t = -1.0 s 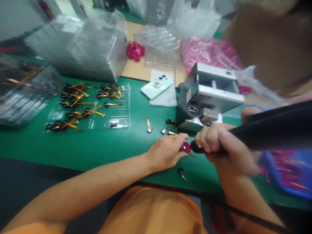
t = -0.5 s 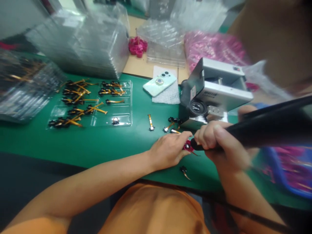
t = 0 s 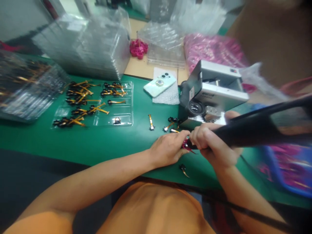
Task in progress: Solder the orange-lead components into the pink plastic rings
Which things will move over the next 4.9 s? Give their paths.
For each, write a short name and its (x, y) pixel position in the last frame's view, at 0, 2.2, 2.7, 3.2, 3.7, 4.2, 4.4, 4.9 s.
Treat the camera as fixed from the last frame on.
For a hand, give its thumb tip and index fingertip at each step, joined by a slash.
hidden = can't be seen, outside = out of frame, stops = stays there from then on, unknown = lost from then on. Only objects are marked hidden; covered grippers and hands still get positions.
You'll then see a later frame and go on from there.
black electric screwdriver: (256, 129) (271, 83) stops
pink plastic ring with component: (186, 144) (307, 160) (307, 160) (307, 160) (307, 160) (307, 160) (307, 160) hidden
bunch of pink plastic rings: hidden hidden hidden (237, 110) (239, 133) (233, 136) (259, 144) (281, 147)
pink plastic ring: hidden hidden hidden hidden hidden hidden (233, 136) (201, 154)
black component with orange lead: hidden hidden hidden hidden hidden hidden (157, 123) (188, 159)
left hand: (189, 151)/(190, 140) (152, 117)/(157, 116) (155, 118)/(158, 118) (158, 118)/(159, 116) (158, 120)/(160, 118) (162, 119)/(165, 119) (164, 122)/(169, 121) (199, 161)/(200, 161)

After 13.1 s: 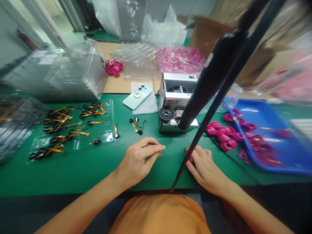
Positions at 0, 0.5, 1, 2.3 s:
black electric screwdriver: (210, 79) (210, 79) (210, 79) (237, 85)
pink plastic ring: (190, 157) (185, 161) (190, 162) (169, 147)
black component with orange lead: (155, 155) (179, 160) (189, 162) (167, 147)
left hand: (158, 149)/(166, 149) (183, 160)/(185, 163) (193, 162)/(193, 167) (172, 151)/(170, 149)
right hand: (187, 161)/(186, 159) (181, 164)/(183, 161) (186, 164)/(185, 161) (187, 108)/(188, 115)

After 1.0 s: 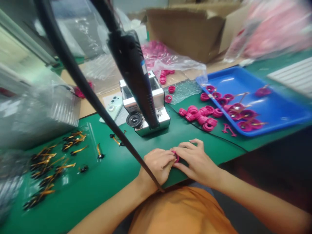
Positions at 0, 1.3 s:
black electric screwdriver: (136, 78) (179, 75)
pink plastic ring: (175, 157) (152, 149)
black component with orange lead: (172, 158) (150, 149)
left hand: (175, 157)/(178, 160) (155, 153)/(154, 150)
right hand: (174, 159)/(172, 156) (139, 112)/(144, 118)

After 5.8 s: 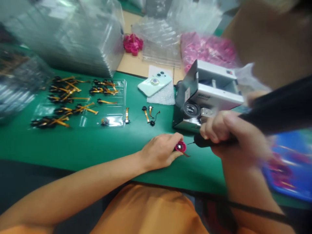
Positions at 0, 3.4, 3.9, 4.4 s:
black electric screwdriver: hidden (234, 134) (238, 139) (276, 94)
left hand: (182, 153)/(182, 143) (175, 156)/(181, 139) (182, 160)/(181, 146) (175, 155)/(178, 142)

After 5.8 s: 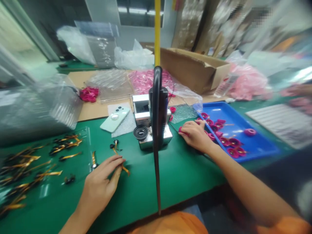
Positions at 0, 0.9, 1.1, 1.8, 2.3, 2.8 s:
black electric screwdriver: (159, 117) (159, 117) (159, 117) (159, 117) (159, 117) (163, 112)
pink plastic ring: (181, 131) (152, 174) (152, 173) (150, 175) stops
black component with orange lead: (123, 168) (132, 179) (131, 176) (143, 180) (148, 177) (151, 183)
left hand: (120, 166)/(125, 162) (135, 175)/(138, 171) (134, 174)/(136, 171) (144, 177)/(147, 179) (147, 180)/(151, 182) (151, 180)/(152, 178)
right hand: (179, 132)/(181, 137) (144, 191)/(147, 173) (147, 183)/(152, 173) (147, 176)/(148, 176) (150, 183)/(151, 173) (144, 132)/(152, 131)

